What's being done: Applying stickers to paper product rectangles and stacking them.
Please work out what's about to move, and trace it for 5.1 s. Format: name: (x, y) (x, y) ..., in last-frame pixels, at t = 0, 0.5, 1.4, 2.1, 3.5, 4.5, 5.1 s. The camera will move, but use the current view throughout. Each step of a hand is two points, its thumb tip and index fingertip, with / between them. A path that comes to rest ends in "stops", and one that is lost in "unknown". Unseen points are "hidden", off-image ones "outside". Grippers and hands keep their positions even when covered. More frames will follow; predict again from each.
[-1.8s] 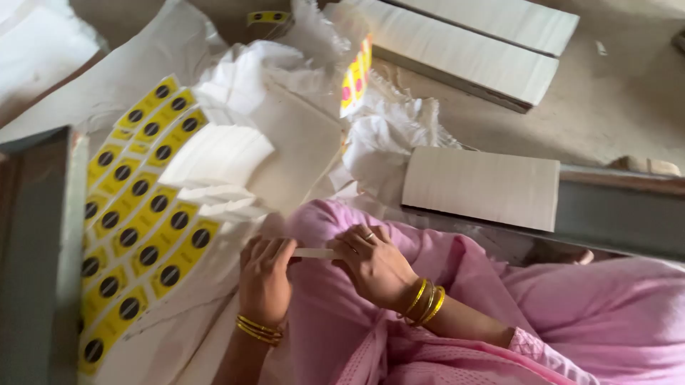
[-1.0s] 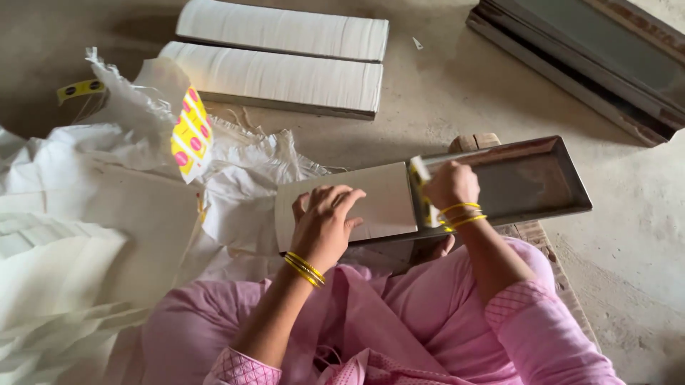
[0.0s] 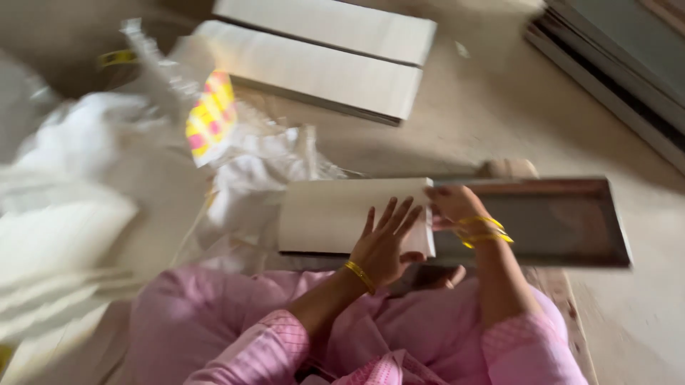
small bundle of yellow printed paper blanks: hidden outside outside outside (175, 334) (239, 369) (308, 296)
left hand: (425, 260)/(417, 207) (44, 222)/outside (14, 218)/outside outside (145, 358)/(133, 359) outside/(237, 379) (296, 339)/(263, 282)
right hand: (428, 189)/(426, 198) (458, 173)/(459, 177) outside/(5, 160) outside/(47, 158) (266, 301)/(260, 277) (315, 353)/(296, 288) (313, 283)/(286, 261)

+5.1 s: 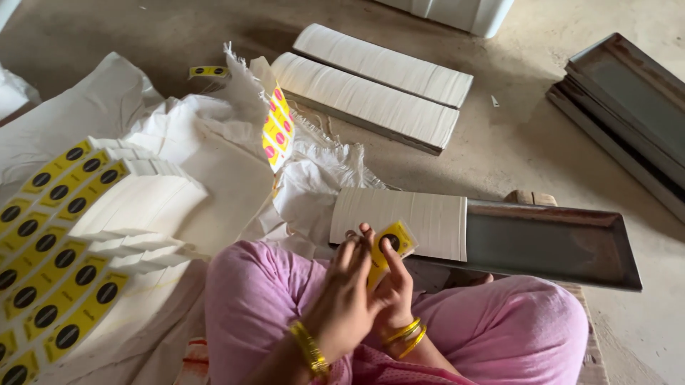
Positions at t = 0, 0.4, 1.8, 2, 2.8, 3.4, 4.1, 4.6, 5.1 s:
small bundle of yellow printed paper blanks: (387, 251) (331, 311) (506, 204) (497, 223) (462, 220) hidden hidden hidden hidden
thick bundle of yellow printed paper blanks: hidden hidden hidden hidden hidden (70, 152) (70, 138) (120, 171) (59, 158)
left hand: (381, 279)/(362, 228) (336, 309)/(330, 264) (510, 180)/(505, 182) (486, 172)/(494, 164) (473, 245)/(474, 208) (125, 177)/(107, 163) (109, 169)/(82, 138) (47, 192)/(41, 186) (69, 189)/(45, 173)
right hand: (388, 245)/(363, 228) (323, 340)/(315, 329) (511, 193)/(513, 191) (501, 211)/(513, 212) (460, 203)/(460, 206) (483, 207)/(487, 205) (281, 180)/(276, 178) (103, 115)/(128, 137) (26, 117)/(77, 122)

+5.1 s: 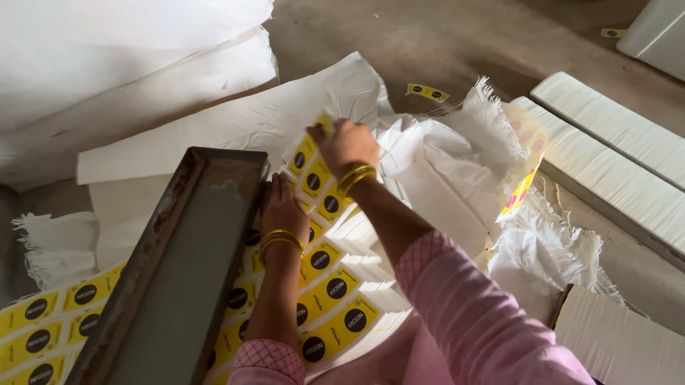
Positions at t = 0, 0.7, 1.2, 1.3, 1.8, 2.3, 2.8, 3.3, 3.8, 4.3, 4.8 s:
thick bundle of yellow printed paper blanks: (318, 176) (318, 176) (330, 168) (329, 164) (331, 158) (359, 123) (568, 289) outside outside outside outside
left hand: (295, 195)/(280, 172) (291, 196)/(277, 173) (289, 192)/(276, 171) (289, 191)/(276, 169) (285, 188)/(275, 166) (287, 195)/(273, 171) (335, 221)/(326, 199) unknown
right hand: (306, 129)/(334, 139) (305, 127)/(325, 136) (327, 133)/(333, 150) (325, 128)/(334, 143) (326, 124)/(335, 138) (372, 103)/(371, 92) (544, 222)/(519, 212) outside outside outside outside

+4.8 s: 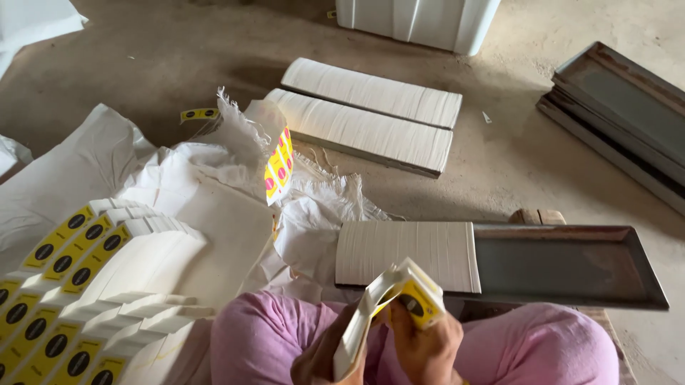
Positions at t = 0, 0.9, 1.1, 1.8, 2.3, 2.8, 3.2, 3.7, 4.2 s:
thick bundle of yellow printed paper blanks: (385, 297) (371, 316) (370, 300) (365, 309) (361, 317) (320, 300) (378, 309) (383, 317) (369, 304)
left hand: (355, 332)/(347, 315) (348, 324)/(348, 313) (356, 327)/(359, 308) (337, 311)/(335, 302) (344, 331)/(344, 316) (322, 312)/(314, 297) (372, 299)/(368, 288) (368, 284)/(369, 283) (344, 296)/(341, 285)
right hand: (395, 300)/(407, 293) (413, 293)/(401, 291) (411, 287)/(409, 289) (415, 279)/(401, 280) (400, 298)/(400, 296) (449, 271)/(426, 280) (421, 295)/(404, 285) (404, 298)/(384, 294) (401, 292)/(401, 272)

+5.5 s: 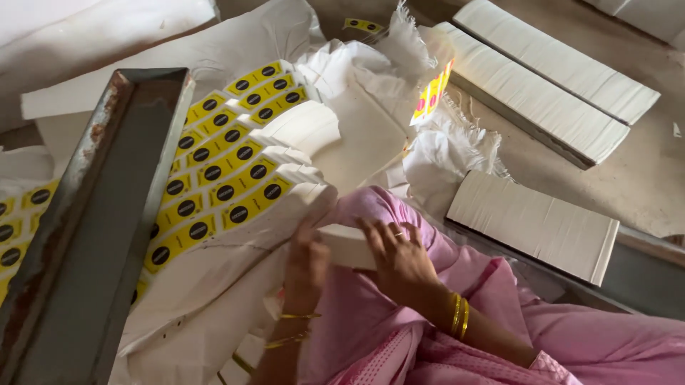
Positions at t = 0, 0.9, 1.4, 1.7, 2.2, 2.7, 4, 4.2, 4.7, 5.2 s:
thick bundle of yellow printed paper blanks: (351, 247) (363, 240) (389, 253) (386, 257) (374, 242) (364, 233) (376, 244) (381, 239) (614, 205) (605, 246)
left hand: (341, 256)/(336, 232) (348, 230)/(329, 198) (377, 219)/(365, 204) (365, 222)/(359, 203) (354, 248)/(359, 212) (324, 223)/(326, 190) (367, 238)/(369, 211) (350, 246)/(368, 216) (572, 192)/(621, 176) (631, 227)/(634, 235)
right hand: (355, 271)/(356, 220) (366, 262)/(381, 222) (471, 213)/(437, 195) (437, 222)/(395, 202) (364, 266)/(382, 224) (368, 256)/(380, 222) (377, 255)/(393, 225) (391, 251)/(402, 222) (605, 230)/(640, 209) (597, 250)/(622, 255)

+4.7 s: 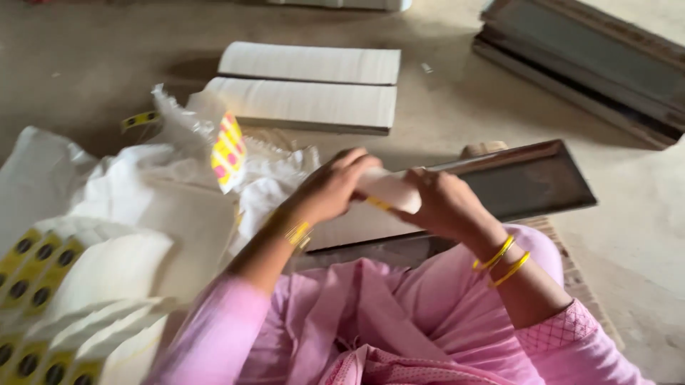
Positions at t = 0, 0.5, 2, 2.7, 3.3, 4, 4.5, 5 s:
thick bundle of yellow printed paper blanks: (387, 190) (432, 200) (446, 195) (443, 195) (443, 195) hidden hidden hidden
bundle of yellow printed paper blanks: hidden hidden hidden hidden hidden (3, 264) (35, 244) (0, 244)
left hand: (357, 196)/(376, 168) (436, 176)/(443, 180) (437, 230)/(436, 184) (442, 237)/(428, 194) (448, 223)/(449, 182) (257, 197)/(253, 183) (94, 254)/(47, 226) (60, 253)/(26, 239)
right hand: (393, 214)/(405, 182) (428, 207)/(447, 198) (437, 168)/(448, 185) (437, 172)/(442, 180) (436, 174)/(438, 180) (463, 162)/(462, 170) (417, 182)/(419, 175) (147, 219)/(146, 225)

